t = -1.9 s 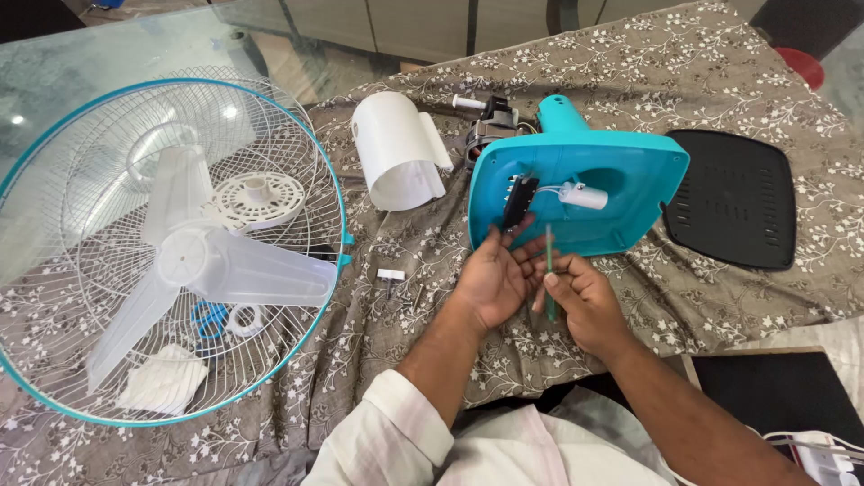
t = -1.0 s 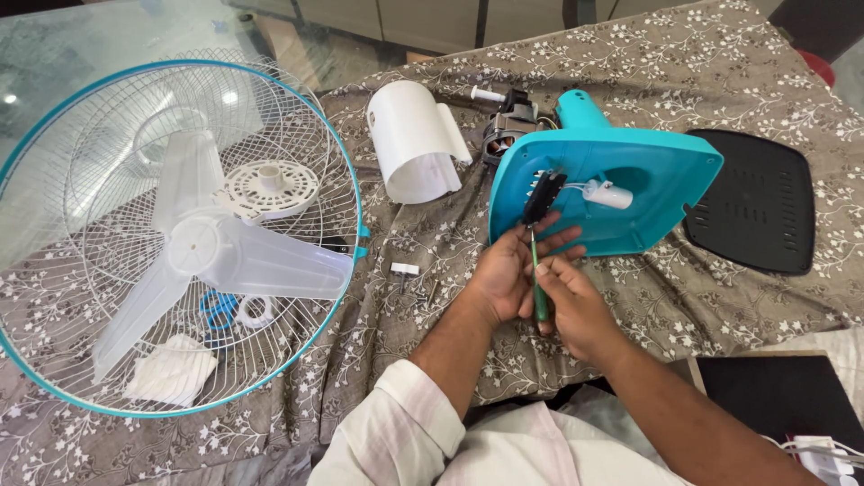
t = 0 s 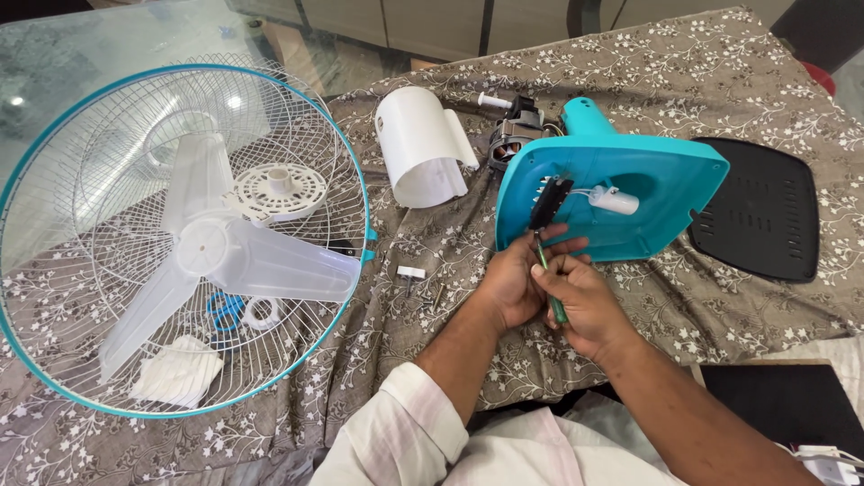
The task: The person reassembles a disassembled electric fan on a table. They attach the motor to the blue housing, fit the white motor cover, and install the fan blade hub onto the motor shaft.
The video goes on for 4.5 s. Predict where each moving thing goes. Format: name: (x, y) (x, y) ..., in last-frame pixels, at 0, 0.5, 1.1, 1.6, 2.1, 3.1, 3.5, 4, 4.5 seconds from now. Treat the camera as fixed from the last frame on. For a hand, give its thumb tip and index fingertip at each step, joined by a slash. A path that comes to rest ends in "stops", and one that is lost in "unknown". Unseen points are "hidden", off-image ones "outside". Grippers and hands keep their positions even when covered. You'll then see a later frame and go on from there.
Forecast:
left hand: (529, 228)/(568, 229) (533, 232)/(553, 245) (541, 245)/(542, 263) (535, 243)/(549, 258) (539, 243)/(547, 263) (535, 244)/(551, 260) (542, 243)/(544, 260) (531, 245)/(548, 256) (539, 246)/(546, 260)
right hand: (541, 267)/(547, 276) (548, 266)/(545, 276) (544, 268)/(541, 275) (552, 289)/(539, 294) (550, 282)/(540, 292) (559, 294)/(538, 293) (551, 291)/(544, 292) (551, 293)/(536, 293) (554, 296)/(536, 302)

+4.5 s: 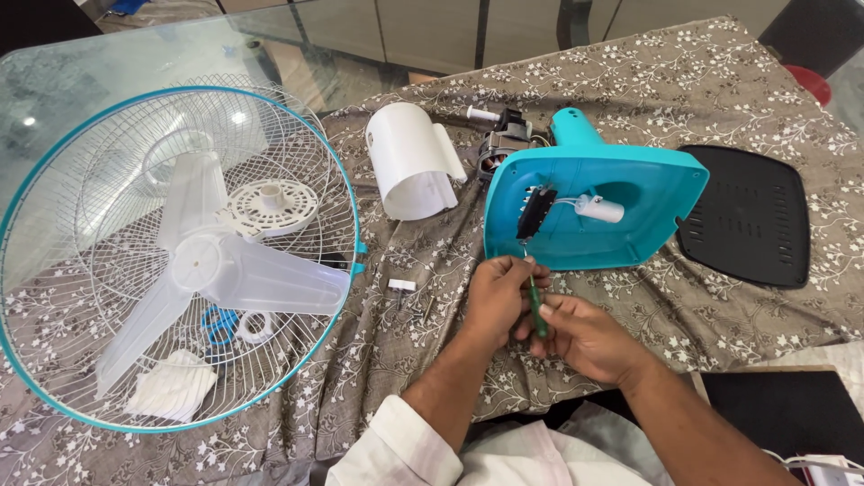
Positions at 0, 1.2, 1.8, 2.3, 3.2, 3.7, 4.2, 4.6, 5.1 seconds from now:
green-handled screwdriver: (533, 296) (531, 296) (535, 296) (528, 296) (583, 292) (586, 289) stops
left hand: (529, 257)/(538, 271) (518, 263)/(532, 272) (530, 256)/(534, 275) (521, 258)/(538, 271) (527, 259)/(532, 254) (524, 242)/(533, 249) (517, 244)/(537, 250) (513, 247)/(534, 247) (517, 247)/(528, 252)
right hand: (546, 306)/(528, 313) (542, 315)/(525, 315) (542, 309)/(534, 310) (539, 310)/(523, 307) (556, 282)/(564, 262) (563, 284)/(565, 262) stops

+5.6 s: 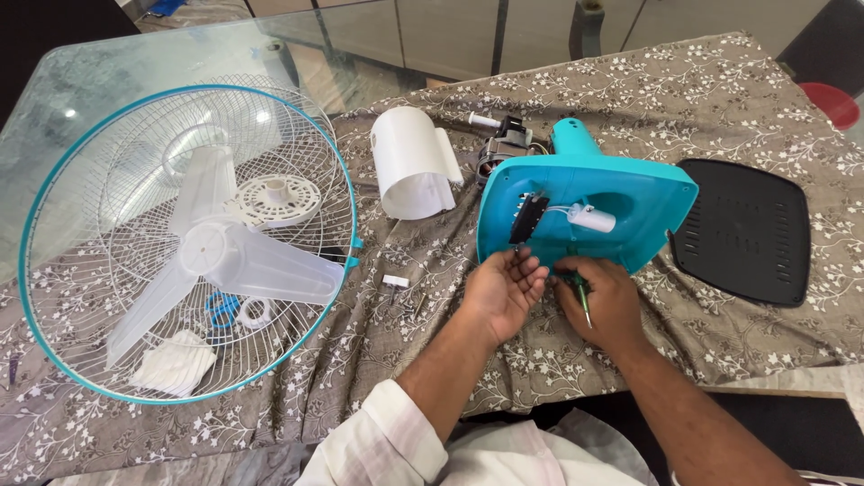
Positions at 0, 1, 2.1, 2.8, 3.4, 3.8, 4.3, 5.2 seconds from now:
green-handled screwdriver: (582, 293) (583, 293) (583, 296) (580, 297) (598, 295) (592, 274) (600, 242) (591, 252)
left hand: (508, 252)/(526, 255) (505, 270)/(516, 275) (391, 324)/(391, 308) (435, 316)/(426, 296) (549, 313)/(546, 297) (567, 222)/(580, 184) (580, 220)/(578, 149) (579, 221)/(576, 149)
right hand: (557, 284)/(560, 264) (556, 281)/(560, 266) (554, 287)/(558, 268) (552, 289)/(557, 271) (581, 280)/(584, 260) (575, 272)/(579, 260) (597, 260)/(583, 264) (604, 248)/(581, 262)

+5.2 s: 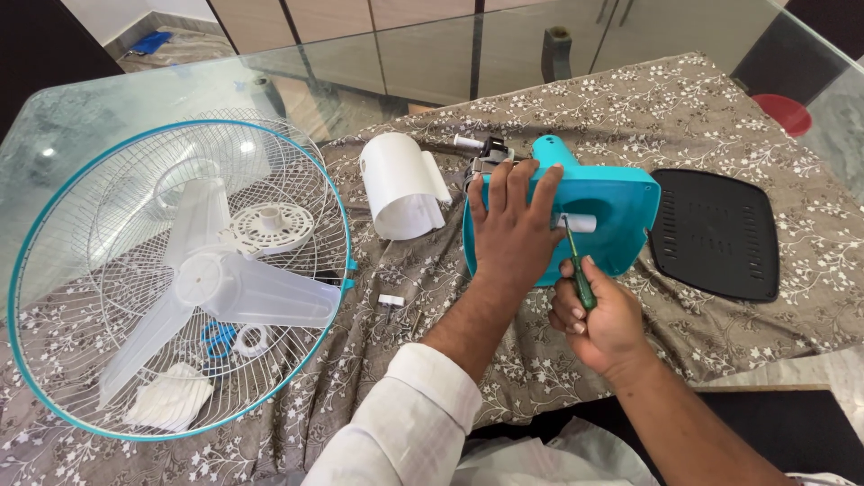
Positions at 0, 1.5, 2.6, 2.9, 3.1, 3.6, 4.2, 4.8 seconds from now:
right hand: (588, 258)/(568, 273) (583, 255)/(562, 256) (585, 254)/(575, 256) (574, 260)/(574, 265) (579, 260)/(571, 264) (581, 276)/(564, 262) (582, 279)/(563, 267) (590, 272)/(584, 260)

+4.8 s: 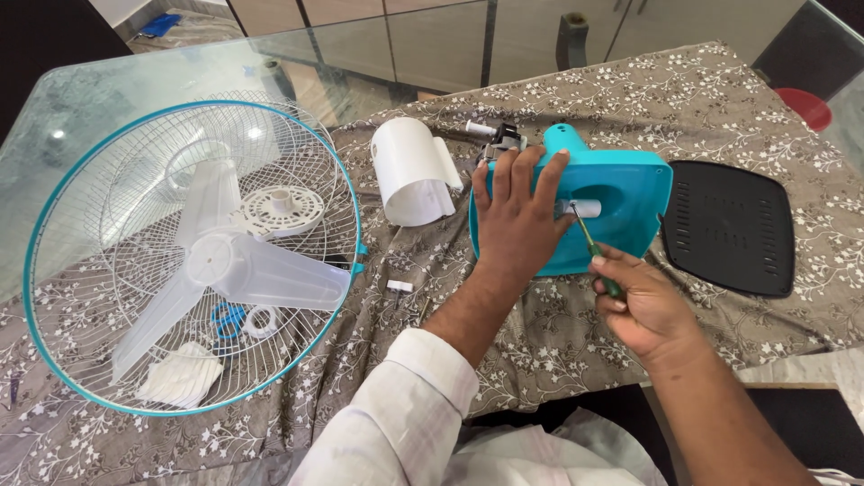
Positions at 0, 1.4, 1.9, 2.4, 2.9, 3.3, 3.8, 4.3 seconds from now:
green-handled screwdriver: (595, 252) (574, 299) stops
left hand: (571, 218)/(562, 153) (559, 247)/(565, 187) (516, 256)/(463, 224) (516, 259)/(472, 218) stops
right hand: (600, 262)/(595, 250) (570, 310)/(571, 292) (584, 235)/(596, 233) (577, 207)/(588, 216) (577, 210)/(585, 213) (579, 205)/(591, 218) (575, 208)/(586, 211) (577, 208)/(598, 206)

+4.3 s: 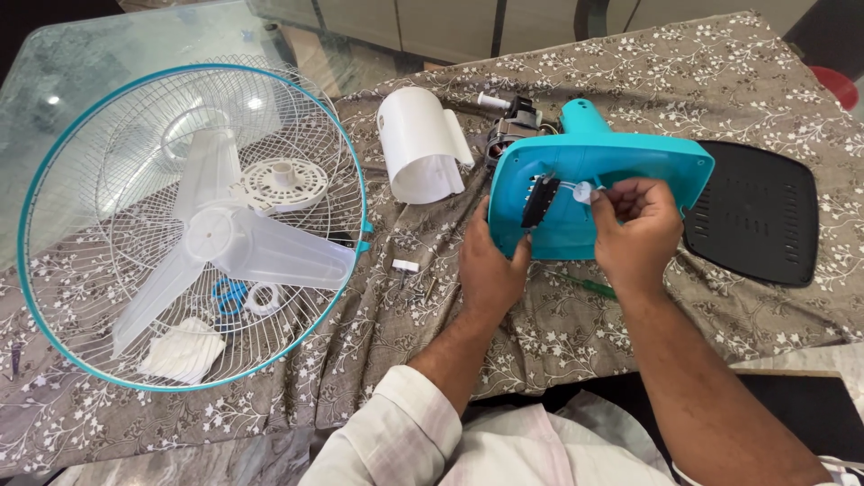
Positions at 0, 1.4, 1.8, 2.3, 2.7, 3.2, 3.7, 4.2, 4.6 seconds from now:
white cylindrical capacitor: (586, 193) (586, 199) (592, 210) (582, 256) (588, 260) (552, 267) (529, 268) (432, 253) (432, 262)
left hand: (526, 240)/(483, 199) (527, 241)/(485, 198) (526, 240)/(479, 199) (567, 266)/(556, 249) (588, 287)/(565, 235) (550, 282)/(547, 282) (513, 272)/(541, 278) (436, 272)/(419, 249) (436, 274)/(413, 243)
right hand: (594, 190)/(617, 189) (594, 199)/(601, 187) (589, 224)/(593, 219) (582, 282)/(586, 275) (584, 281)/(590, 276) (574, 289)/(575, 281) (565, 293)/(574, 271) (573, 284)/(580, 277) (575, 281)/(580, 275)

